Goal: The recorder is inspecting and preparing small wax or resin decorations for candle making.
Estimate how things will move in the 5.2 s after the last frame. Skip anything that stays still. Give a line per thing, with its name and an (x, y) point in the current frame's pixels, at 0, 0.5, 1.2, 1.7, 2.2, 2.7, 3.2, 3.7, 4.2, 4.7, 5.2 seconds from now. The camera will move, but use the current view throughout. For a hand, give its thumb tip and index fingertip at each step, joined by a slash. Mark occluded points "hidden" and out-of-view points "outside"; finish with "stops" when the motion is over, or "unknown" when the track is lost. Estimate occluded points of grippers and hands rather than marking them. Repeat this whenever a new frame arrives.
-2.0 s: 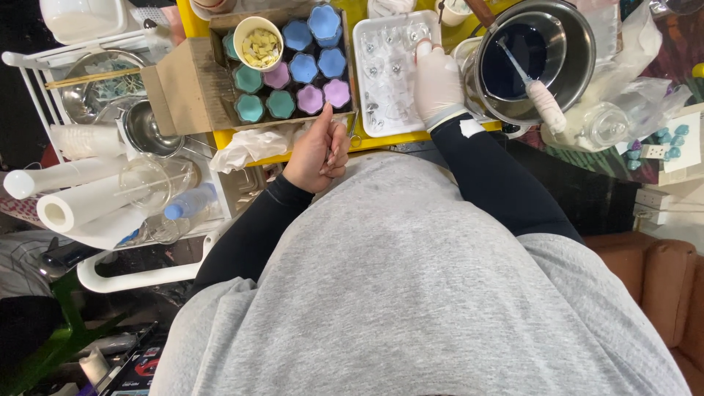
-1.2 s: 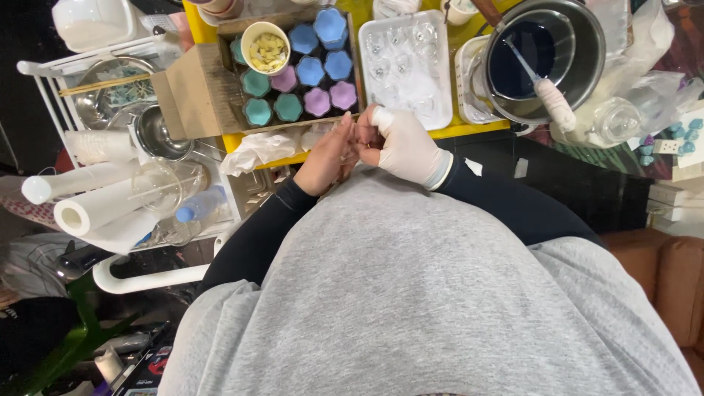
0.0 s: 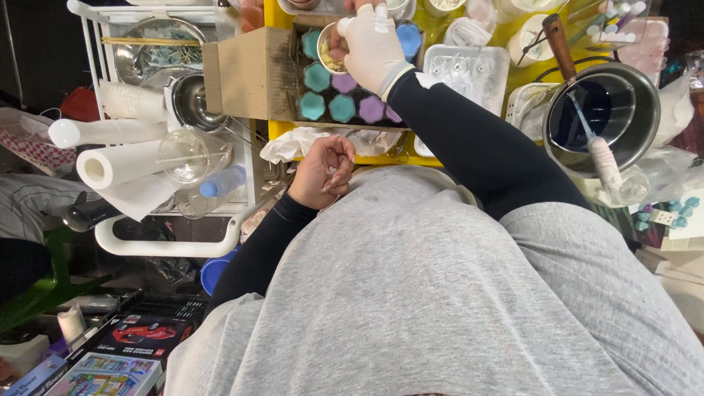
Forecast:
small yellow adhesive dots: hidden hidden (383, 105) (438, 132) (434, 136) (430, 142) (422, 145) (415, 147) (422, 144) hidden hidden
bunch of short candle wicks with metal tabs: (331, 176) (339, 168) (391, 158) (433, 149) (431, 157) (429, 158) (418, 170) (414, 131) (423, 128) (424, 135) (437, 158)
left hand: (332, 133)/(348, 158) (345, 127)/(357, 152) (366, 122)/(372, 134) (428, 136)/(433, 147) (425, 137)/(428, 151) (424, 143)/(427, 156) (427, 137)/(429, 149) (415, 105)/(436, 117) (420, 99)/(445, 112) (418, 104)/(439, 129) (426, 117)/(453, 150)
right hand: (335, 54)/(339, 45) (341, 51)/(348, 41) (389, 102)/(400, 103) (448, 131)/(446, 137) (444, 149)/(451, 141) (461, 148)/(457, 144) (449, 155)/(450, 149) (434, 176)/(437, 171) (429, 170)/(432, 171) (478, 150)/(485, 149) (455, 165)/(459, 160)

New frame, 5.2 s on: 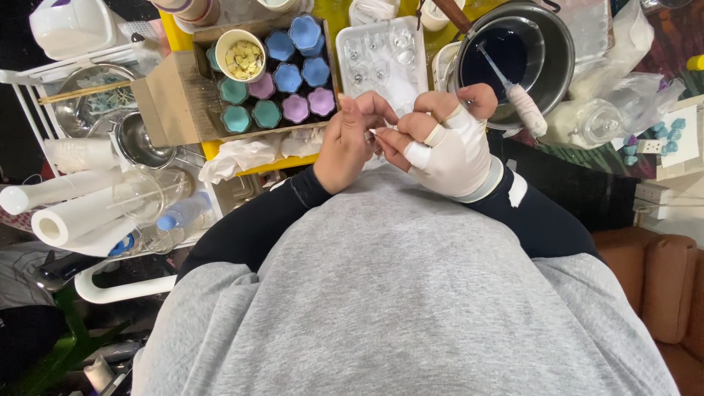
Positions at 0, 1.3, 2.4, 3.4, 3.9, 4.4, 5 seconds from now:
left hand: (343, 99)/(391, 124) (352, 102)/(392, 132) (346, 116)/(388, 122) (363, 107)/(391, 120) (360, 109)/(389, 120) (357, 112)/(386, 119) (350, 111)/(380, 120)
right hand: (389, 140)/(389, 134) (392, 141)/(386, 133) (383, 145)/(387, 133) (380, 143)/(386, 127) (378, 144)/(382, 128) (377, 145)/(382, 131) (373, 148)/(377, 136)

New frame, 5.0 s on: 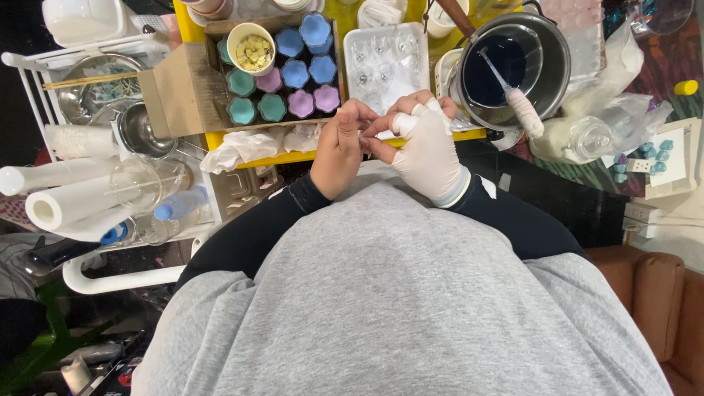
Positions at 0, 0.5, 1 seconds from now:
left hand: (343, 112)/(373, 123) (304, 90)/(352, 99) (295, 92)/(340, 97)
right hand: (364, 149)/(369, 138) (360, 145)/(365, 136) (346, 140)/(355, 140)

